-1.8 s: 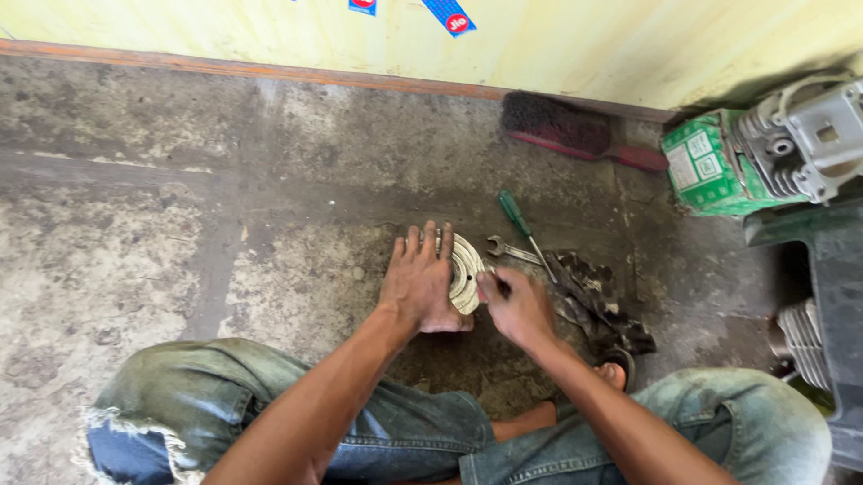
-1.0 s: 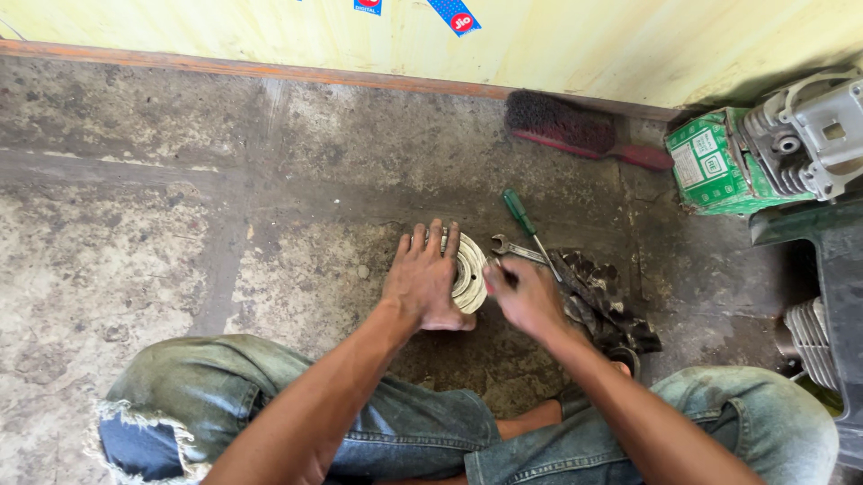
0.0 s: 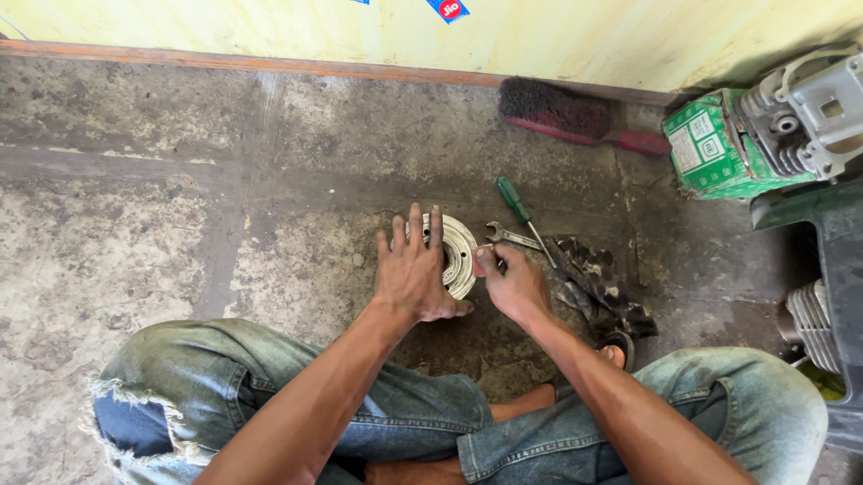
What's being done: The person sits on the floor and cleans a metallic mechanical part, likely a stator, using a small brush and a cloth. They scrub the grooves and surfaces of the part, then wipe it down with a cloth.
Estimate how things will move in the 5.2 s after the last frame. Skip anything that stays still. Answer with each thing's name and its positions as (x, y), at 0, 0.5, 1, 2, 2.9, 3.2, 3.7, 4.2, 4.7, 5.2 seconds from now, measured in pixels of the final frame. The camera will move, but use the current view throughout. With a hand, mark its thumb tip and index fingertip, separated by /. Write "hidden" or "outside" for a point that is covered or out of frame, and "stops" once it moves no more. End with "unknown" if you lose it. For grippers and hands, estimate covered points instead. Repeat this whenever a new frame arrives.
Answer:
small red abrasive piece: (480, 263) (476, 285) hidden hidden hidden (470, 219) hidden hidden hidden (481, 245)
left hand: (462, 314)/(426, 209) (454, 309)/(432, 207) (465, 293)/(420, 210) (460, 292)/(418, 207) (459, 306)/(428, 203) (458, 306)/(425, 208) (452, 314)/(434, 208) (447, 312)/(439, 211) (451, 311)/(435, 208) (457, 312)/(435, 206)
right hand: (479, 248)/(480, 257) (478, 272)/(471, 282) (481, 250)/(480, 261) (479, 251)/(485, 258) (467, 235)/(475, 235) (464, 220)/(473, 230) (468, 232)/(475, 240) (473, 246)/(481, 252) (475, 248)/(481, 250) (477, 238)/(484, 239)

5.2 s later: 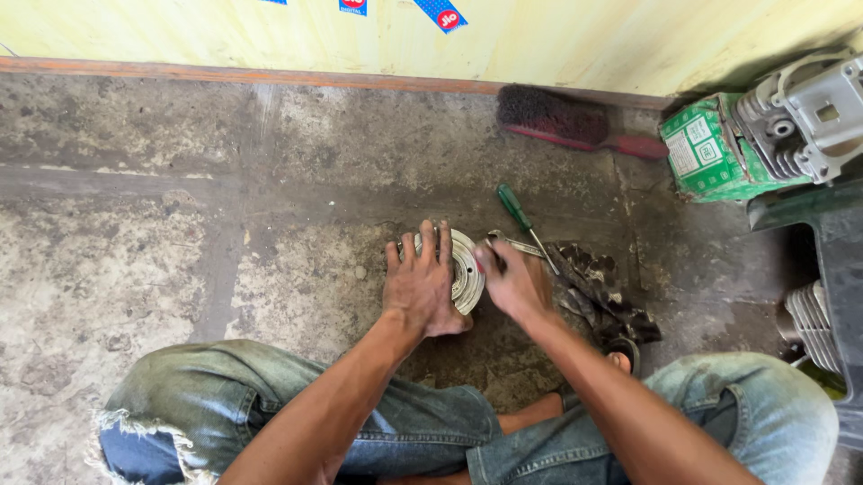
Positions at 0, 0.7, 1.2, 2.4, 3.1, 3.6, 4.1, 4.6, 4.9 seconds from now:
small red abrasive piece: (484, 257) (488, 248) hidden (486, 252) (493, 251) (546, 300) stops
dark dirty cloth: (603, 294) (603, 294) (603, 294) (603, 294) (603, 294) (579, 276) (467, 265) (443, 252) (502, 251)
left hand: (465, 329)/(439, 222) (457, 327)/(448, 226) (461, 332)/(453, 229) (457, 319)/(428, 217) (465, 322)/(430, 220) (409, 213)/(417, 247) (403, 238)/(411, 247) (410, 233)/(415, 242) (409, 233)/(424, 234)
right hand: (482, 252)/(487, 251) (481, 254)/(491, 244) (473, 241)/(480, 233) (481, 251)/(494, 258) (485, 246)/(490, 257) (575, 289)/(588, 250) (425, 281)/(422, 239) (438, 269)/(432, 242) (502, 260)/(489, 252)

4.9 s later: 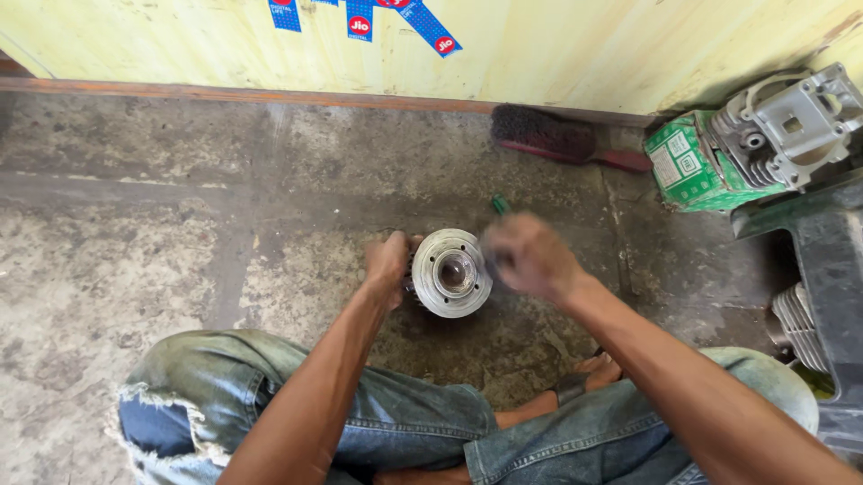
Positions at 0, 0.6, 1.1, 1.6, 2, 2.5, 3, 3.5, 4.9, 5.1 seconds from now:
round finned metal cylinder head: (450, 273) (449, 274) (424, 248) (431, 249) (440, 251) (446, 260) stops
small red abrasive piece: (536, 289) (536, 289) (536, 289) (536, 289) (506, 271) (471, 249) (455, 256) (446, 255) stops
dark dirty cloth: (499, 253) (570, 254) (622, 301) stops
left hand: (413, 238)/(427, 239) (440, 236)/(422, 258) (387, 202)/(415, 208) (390, 203)/(421, 211) (405, 206)/(435, 215) (436, 222)/(427, 233) (433, 218)/(423, 236) (438, 218)/(420, 232) (440, 217)/(423, 236) (439, 219)/(426, 239)
right hand: (498, 261)/(486, 253) (582, 231)/(566, 225) (519, 306)/(519, 268) (532, 297)/(532, 268) (534, 306)/(537, 286) (463, 263)/(470, 256) (460, 286)/(457, 262) (480, 298)/(449, 269) stops

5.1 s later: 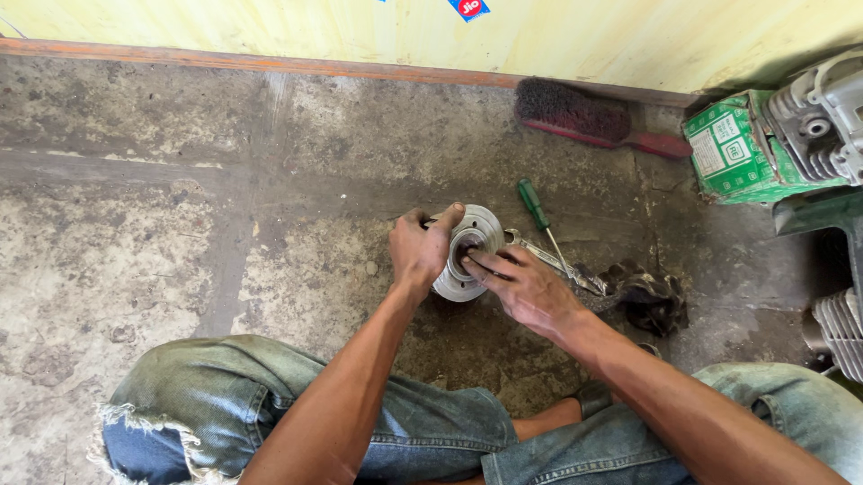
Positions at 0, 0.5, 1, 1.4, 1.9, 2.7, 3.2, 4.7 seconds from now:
round finned metal cylinder head: (465, 253) (464, 258) (470, 255) (472, 258) (465, 244) (472, 218) (472, 229) (468, 228)
small red abrasive piece: (468, 249) hidden hidden hidden (524, 231) (507, 207) hidden hidden
left hand: (458, 208)/(440, 227) (459, 212)/(434, 227) (465, 212)/(441, 226) (468, 214)/(437, 228) (453, 210)/(450, 229) (422, 194)/(468, 198) (429, 193)/(479, 203) (452, 211)/(458, 207)
right hand: (502, 288)/(465, 261) (508, 284)/(481, 274) (504, 292)/(481, 283) (511, 290)/(475, 265) (535, 231)/(522, 221) (517, 215)/(503, 205) (474, 253)/(465, 230) (485, 254)/(480, 253)

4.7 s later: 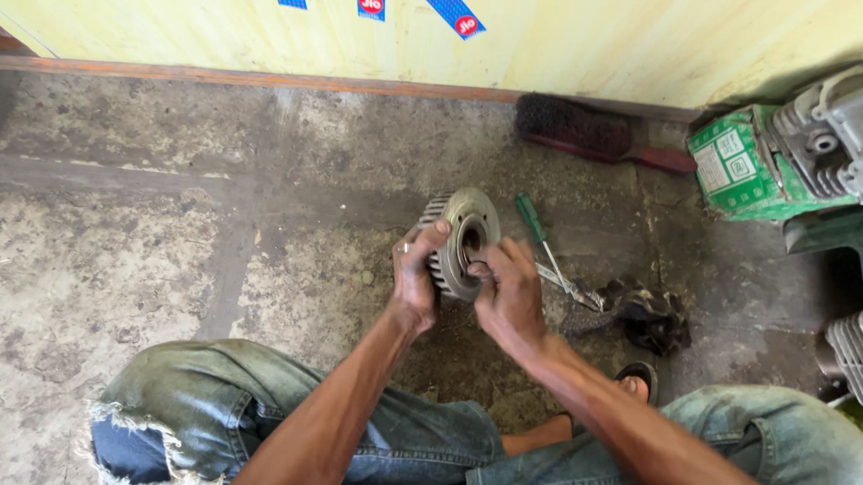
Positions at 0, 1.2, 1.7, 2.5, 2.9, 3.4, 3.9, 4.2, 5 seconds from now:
small red abrasive piece: hidden (473, 265) (465, 258) (468, 261) (474, 256) (492, 244) (491, 267) (496, 261) (512, 243)
left hand: (441, 227)/(452, 223) (452, 225)/(468, 228) (431, 213)/(468, 223) (421, 206)/(459, 215) (426, 210)/(465, 218) (424, 213)/(463, 219) (439, 222)/(461, 226) (439, 221)/(465, 223) (410, 204)/(477, 218)
right hand: (479, 269)/(474, 268) (485, 295)/(476, 287) (475, 285)/(475, 273) (468, 261)/(471, 252) (462, 265)/(472, 263) (481, 250)/(495, 248) (487, 246)/(499, 254) (483, 258)/(494, 265) (515, 231)/(512, 236)

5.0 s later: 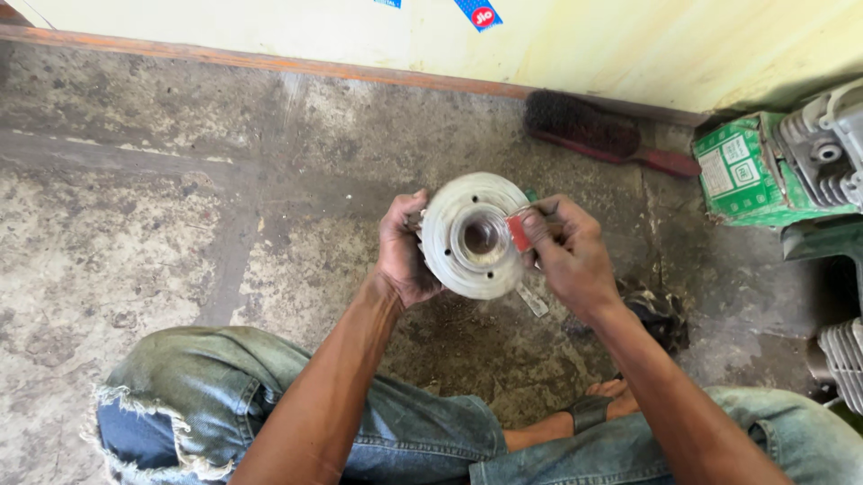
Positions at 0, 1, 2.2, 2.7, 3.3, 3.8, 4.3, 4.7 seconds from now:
small red abrasive piece: (520, 230) (491, 258) (473, 253) (487, 263) (488, 248) (474, 244) (487, 237) (482, 242)
left hand: (418, 188)/(484, 204) (458, 194)/(475, 266) (458, 230)/(479, 229) (446, 237)/(458, 238) (445, 244)/(470, 235) (451, 232)/(470, 226) (455, 231)/(477, 211) (459, 231)/(479, 220)
right hand: (524, 218)/(521, 223) (491, 247)/(498, 247) (475, 239)/(483, 237) (478, 257)/(492, 252) (480, 256)/(493, 253) (478, 238)/(488, 240) (487, 242)/(489, 233) (491, 243)/(492, 240)

